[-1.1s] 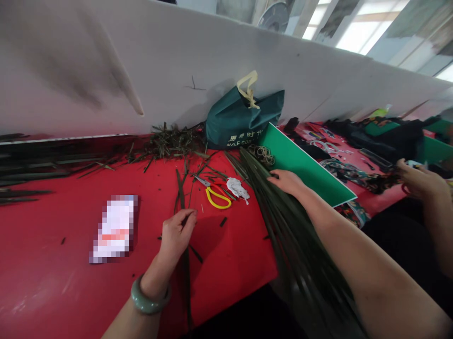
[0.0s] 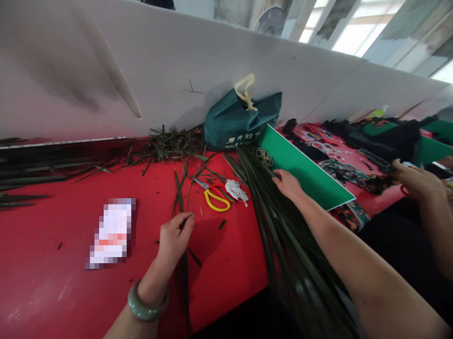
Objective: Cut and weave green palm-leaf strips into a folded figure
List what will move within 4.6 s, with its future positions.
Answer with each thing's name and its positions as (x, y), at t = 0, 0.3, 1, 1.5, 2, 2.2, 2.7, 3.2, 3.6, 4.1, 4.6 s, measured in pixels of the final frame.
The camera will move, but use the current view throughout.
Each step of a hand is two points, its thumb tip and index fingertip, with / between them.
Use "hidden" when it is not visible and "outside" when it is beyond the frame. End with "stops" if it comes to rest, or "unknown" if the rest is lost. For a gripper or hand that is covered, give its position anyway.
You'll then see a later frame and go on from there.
tapered green palm leaf: (243, 179) (243, 179) (247, 185) (257, 187) (223, 172) (195, 225) (177, 234) (155, 243) (176, 240) (180, 219) (179, 215)
left hand: (193, 219)/(195, 217) (193, 219)/(195, 217) (193, 219)/(196, 217) (193, 220)/(196, 218) (185, 214)/(190, 216) (171, 210)/(178, 207) (158, 208)/(161, 213) (149, 207)/(155, 211) (161, 206)/(164, 212) (148, 205)/(150, 206) (122, 206)/(130, 202)
right hand: (273, 178)/(273, 171) (257, 211)/(248, 194) (253, 192)/(248, 189) (258, 189)/(258, 189) (223, 181)/(224, 180) (188, 216)/(189, 215) (184, 217)/(184, 218) (225, 196)/(224, 190) (181, 205)/(183, 207) (181, 223)/(185, 229) (192, 216)/(190, 217)

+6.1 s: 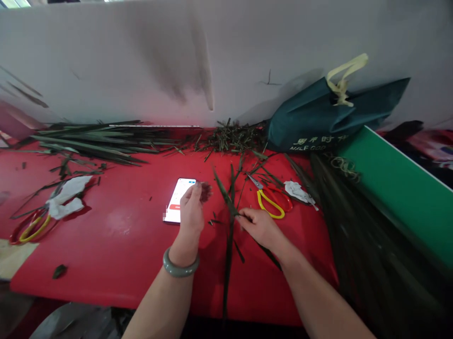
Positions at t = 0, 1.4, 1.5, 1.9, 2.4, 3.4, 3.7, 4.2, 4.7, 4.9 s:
scissors with yellow and red handles: (268, 196) (297, 210) (305, 217) (296, 228) (300, 229) (292, 205) (387, 230) (288, 290) (288, 267) (289, 267)
tapered green palm leaf: (239, 215) (229, 222) (229, 222) (231, 216) (232, 218) (216, 205) (222, 190) (233, 196) (242, 205) (243, 206)
left hand: (199, 185)/(205, 186) (240, 208)/(239, 218) (240, 207)/(239, 218) (239, 207)/(236, 218) (242, 211)/(237, 223) (216, 193)/(220, 193) (203, 188)/(201, 187) (220, 197)/(216, 196) (235, 206)/(232, 205) (238, 206)/(234, 206)
right hand: (239, 216)/(241, 225) (290, 215)/(286, 205) (290, 220)/(287, 213) (283, 228)/(279, 211) (286, 229)/(280, 212) (292, 211)/(299, 194) (352, 224)/(387, 206) (270, 281)/(264, 258) (271, 250)/(268, 238) (274, 251)/(271, 240)

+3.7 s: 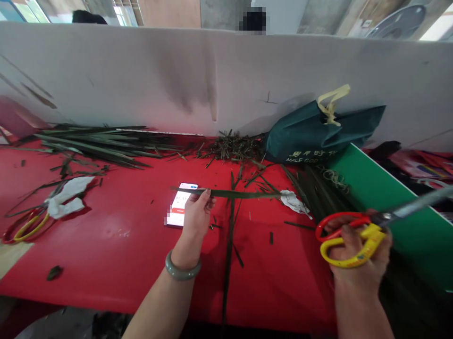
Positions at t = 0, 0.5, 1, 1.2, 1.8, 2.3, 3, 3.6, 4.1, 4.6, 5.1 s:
scissors with yellow and red handles: (372, 232) (289, 285) (288, 267) (289, 267) (293, 228) (302, 230) (298, 226) (278, 264) (276, 266) stops
tapered green palm leaf: (226, 194) (236, 200) (244, 209) (246, 210) (232, 208) (237, 206) (232, 202) (226, 199) (227, 199) (231, 199) (233, 200)
left hand: (209, 191)/(206, 190) (225, 200)/(221, 200) (239, 209)/(235, 209) (241, 209)/(237, 209) (236, 208)/(234, 207) (250, 218)/(249, 218) (246, 214)/(243, 211) (241, 211)/(239, 210) (242, 212)/(240, 211) (239, 209)/(239, 214) (243, 212)/(244, 217)
right hand: (343, 227)/(371, 212) (272, 278)/(265, 259) (272, 251)/(268, 241) (274, 252)/(270, 244) (293, 232)/(294, 219) (261, 224)/(258, 224) (302, 237)/(302, 223) (272, 264)/(273, 239) (267, 267)/(269, 241) stops

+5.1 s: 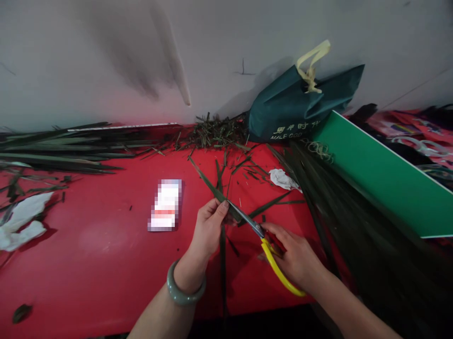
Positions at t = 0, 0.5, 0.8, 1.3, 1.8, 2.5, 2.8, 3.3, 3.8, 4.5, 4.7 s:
scissors with yellow and red handles: (268, 249) (281, 213) (296, 208) stops
tapered green palm leaf: (216, 192) (222, 196) (233, 199) (244, 200) (239, 216) (242, 210) (245, 208) (241, 205) (252, 194) (245, 200) (245, 197)
left hand: (229, 203)/(231, 209) (232, 206)/(233, 212) (242, 214)/(243, 221) (243, 215)/(242, 229) (245, 215)/(243, 231) (245, 216)/(243, 230) (246, 216)/(244, 230) (240, 216)/(239, 231) (227, 203)/(227, 207) (218, 197)/(218, 205) (218, 197)/(216, 207)
right hand: (262, 252)/(260, 226) (284, 219)/(283, 202) (273, 213)/(268, 203) (238, 201)/(233, 198) (242, 200)/(234, 195) (256, 185)/(251, 179) (261, 181)/(256, 176) (269, 178)/(258, 176) (250, 195)/(248, 197) (240, 202)/(239, 203) (244, 198)/(242, 199)

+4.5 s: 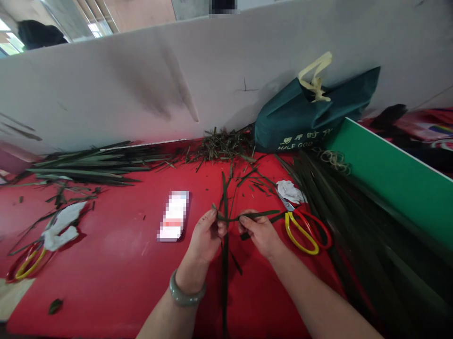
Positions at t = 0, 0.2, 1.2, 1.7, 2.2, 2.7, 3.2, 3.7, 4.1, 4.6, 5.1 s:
tapered green palm leaf: (246, 216) (245, 212) (231, 217) (232, 219) (227, 221) (220, 218) (223, 212) (245, 209) (251, 204) (253, 204) (280, 245)
long split palm-leaf strip: (225, 252) (225, 252) (225, 252) (225, 252) (225, 252) (225, 252) (225, 252) (225, 252) (225, 252) (221, 255) (232, 276)
left hand: (218, 211)/(219, 220) (217, 212)/(216, 222) (227, 217)/(230, 223) (232, 220)/(234, 225) (230, 218)/(232, 221) (226, 216)/(230, 221) (223, 213)/(226, 218) (220, 210)/(225, 220) (217, 231)/(212, 240) (224, 251)/(222, 257) (233, 280)/(232, 268)
right hand: (241, 217)/(240, 218) (245, 213)/(243, 214) (240, 219)/(232, 217) (242, 214)/(237, 217) (244, 211)/(243, 216) (255, 202)/(248, 203) (268, 195)/(261, 195) (247, 211)/(244, 209) (252, 205)/(252, 204) (254, 207)/(253, 201) (285, 253)/(281, 237)

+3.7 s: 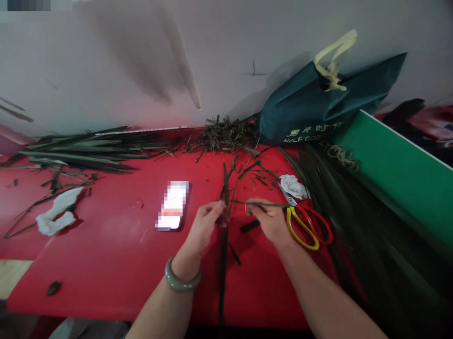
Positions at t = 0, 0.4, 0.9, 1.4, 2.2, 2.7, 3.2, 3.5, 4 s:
tapered green palm leaf: (248, 202) (254, 197) (255, 198) (282, 240) (282, 287) (276, 296) (269, 299) (272, 296) (248, 304)
long split palm-leaf strip: (224, 243) (224, 243) (221, 250) (231, 277) (229, 306) (224, 310) (224, 315) (225, 314) (227, 323)
left hand: (221, 202)/(225, 213) (217, 223)/(211, 232) (223, 244)/(221, 249) (232, 273)/(232, 261) (232, 292)/(234, 286) (227, 292)/(229, 290) (226, 295)/(231, 296) (226, 299)/(231, 297) (231, 306)/(237, 302)
right hand: (250, 205)/(246, 202) (254, 199)/(254, 197) (257, 201)/(255, 194) (287, 248)/(284, 232) (283, 294)/(276, 273) (282, 305)/(275, 282) (272, 306)/(266, 283) (278, 306)/(270, 282) (252, 316)/(246, 289)

